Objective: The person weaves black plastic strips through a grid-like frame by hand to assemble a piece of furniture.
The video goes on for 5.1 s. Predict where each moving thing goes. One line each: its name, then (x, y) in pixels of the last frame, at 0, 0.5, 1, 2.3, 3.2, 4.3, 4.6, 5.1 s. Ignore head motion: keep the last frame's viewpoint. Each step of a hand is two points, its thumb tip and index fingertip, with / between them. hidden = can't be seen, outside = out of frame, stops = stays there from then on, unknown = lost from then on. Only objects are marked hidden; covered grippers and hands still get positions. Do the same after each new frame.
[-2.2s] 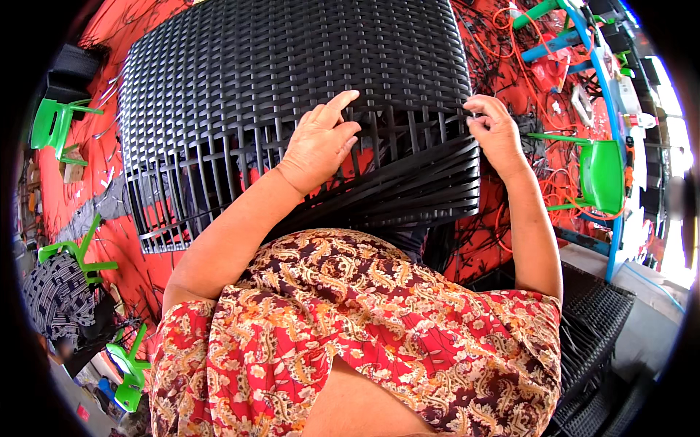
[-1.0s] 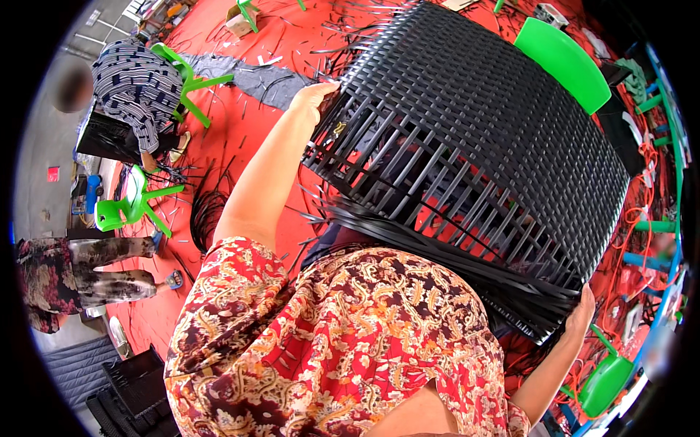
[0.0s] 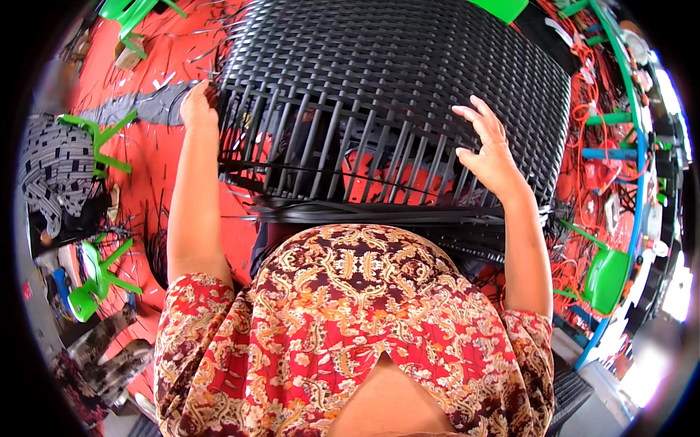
black plastic weaving strip: (377, 116) (353, 108) (394, 133) (487, 151) hidden hidden hidden hidden
black plastic weaving strip: hidden hidden hidden hidden (515, 198) (552, 255) (584, 265) (551, 253)
left hand: (204, 80)/(204, 81) (213, 78)/(213, 80) (202, 83)/(208, 83) (472, 160)/(489, 149) (488, 200)/(480, 195) (516, 231)/(511, 230) (501, 231)/(491, 233) (504, 235)/(495, 234)
right hand: (458, 150)/(456, 111) (379, 115)/(369, 88) (314, 96)/(309, 79) (547, 196)/(550, 191) (511, 228)/(508, 205) (527, 235)/(525, 211) (565, 248)/(558, 237) (522, 235)/(519, 229)

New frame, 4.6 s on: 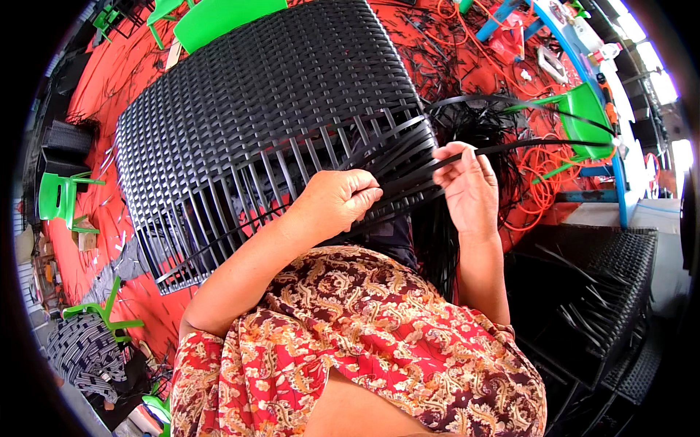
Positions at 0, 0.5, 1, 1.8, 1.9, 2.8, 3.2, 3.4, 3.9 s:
black plastic weaving strip: (509, 145) (458, 166) (475, 108) (453, 107) (453, 112) (395, 121) (395, 124) (387, 124) (363, 135)
left hand: (378, 193)/(375, 200) (382, 194)/(379, 199) (395, 133)/(392, 130) (399, 134)/(399, 130) (397, 132)/(398, 129) (362, 144)/(360, 137) (370, 140)/(367, 134) (367, 135)/(367, 131) (339, 153)/(337, 146)
right hand: (472, 148)/(450, 145) (405, 179)/(396, 175) (437, 115)/(440, 112) (413, 121)/(419, 116) (422, 120)/(425, 117) (392, 123)/(397, 123) (391, 127)/(396, 127) (385, 126)/(387, 121) (366, 129)/(377, 130)

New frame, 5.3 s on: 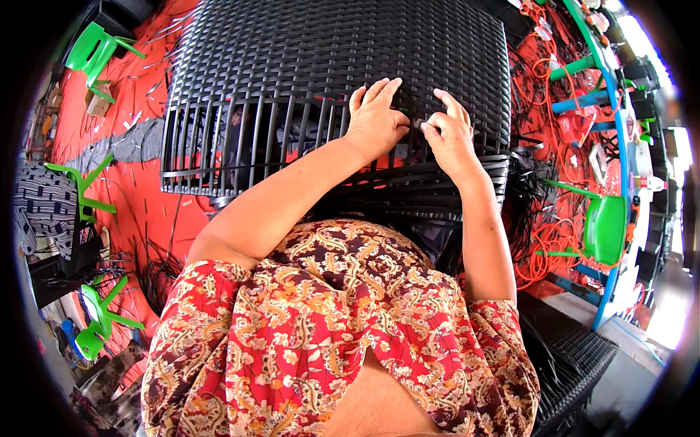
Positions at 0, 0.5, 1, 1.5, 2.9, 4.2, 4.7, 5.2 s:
black plastic weaving strip: (418, 125) (401, 119) (394, 115) (373, 116) (345, 107) (290, 107) (285, 104) (280, 106)
left hand: (403, 130)/(403, 124) (370, 126)/(371, 118) (380, 119)/(379, 114) (343, 126)/(346, 113) (320, 113)/(322, 106) (269, 120)/(269, 110) (269, 108)/(268, 105) (260, 120)/(262, 106)
right hand: (424, 129)/(430, 131) (406, 121)/(414, 124) (401, 116)/(407, 116) (379, 115)/(387, 119) (344, 110)/(350, 107) (291, 112)/(300, 110) (289, 106)/(293, 100) (281, 107)/(288, 106)

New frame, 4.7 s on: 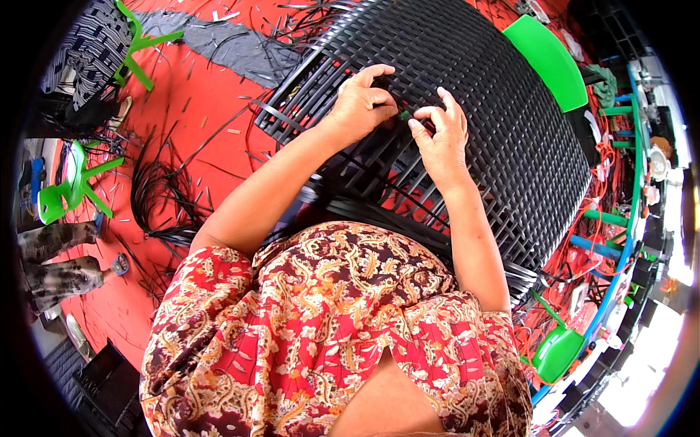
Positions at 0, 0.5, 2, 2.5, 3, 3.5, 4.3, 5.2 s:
black plastic weaving strip: (409, 118) (398, 114) (381, 91) (364, 76) (360, 72) (333, 55) (339, 60) (439, 164)
left hand: (393, 111)/(393, 108) (371, 112)/(381, 102) (367, 88)/(370, 81) (337, 78)/(343, 69) (347, 65)/(349, 61) (315, 33)/(320, 33) (327, 60)/(331, 62) (218, 47)/(220, 52)
right hand: (412, 123)/(416, 119) (402, 117)/(405, 119) (382, 94)/(389, 95) (364, 81)/(369, 82) (362, 76)/(371, 77) (335, 60)/(342, 56) (335, 67)/(348, 65) (525, 274)/(524, 272)

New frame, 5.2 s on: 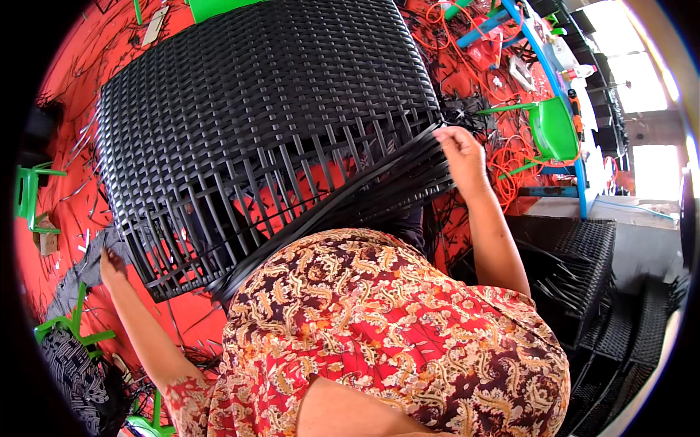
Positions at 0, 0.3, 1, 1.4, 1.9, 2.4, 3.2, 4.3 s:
black plastic weaving strip: (273, 147) (273, 151) (269, 154) (276, 151) (265, 156) (254, 159) (210, 164) (288, 150)
left hand: (102, 245)/(106, 247) (111, 237)/(117, 236) (109, 237)/(114, 236) (98, 239)/(102, 237) (103, 232)/(107, 230) (103, 224)/(108, 223) (104, 218)/(109, 214) (351, 156)/(346, 145)
right hand: (440, 136)/(437, 134) (447, 131)/(443, 120) (433, 119)/(436, 117) (454, 87)/(452, 82) (439, 117)/(439, 104) (319, 127)/(304, 106) (193, 187)/(168, 165) (436, 141)/(431, 133)

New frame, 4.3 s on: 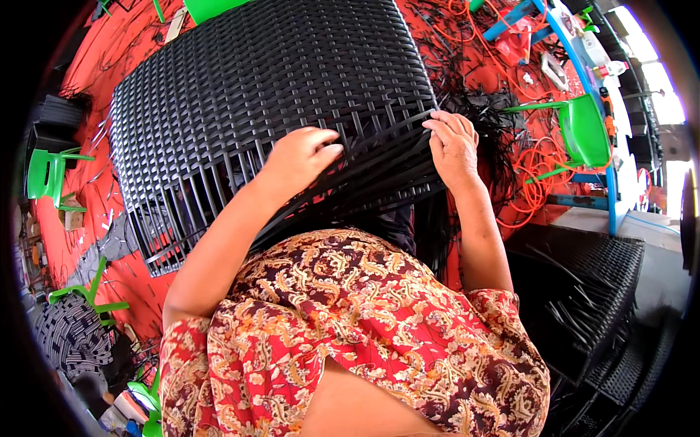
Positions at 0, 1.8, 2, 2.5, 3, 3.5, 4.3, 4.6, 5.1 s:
black plastic weaving strip: (383, 133) (425, 152) (432, 141) (455, 103) (436, 106) (365, 126) (361, 124) (354, 119) (329, 127)
left hand: (336, 148)/(334, 137) (339, 182)/(337, 193) (357, 165)/(357, 173) (379, 127)/(376, 122) (378, 124)/(378, 124) (348, 134)/(345, 131) (345, 131)/(345, 124) (342, 128)/(341, 127) (314, 140)/(314, 136)
right hand: (434, 135)/(429, 126) (393, 152)/(378, 151) (395, 141)/(383, 144) (412, 108)/(412, 104) (404, 113)/(408, 111) (366, 132)/(362, 122) (367, 121)/(370, 117) (358, 120)/(356, 110) (331, 127)/(343, 127)

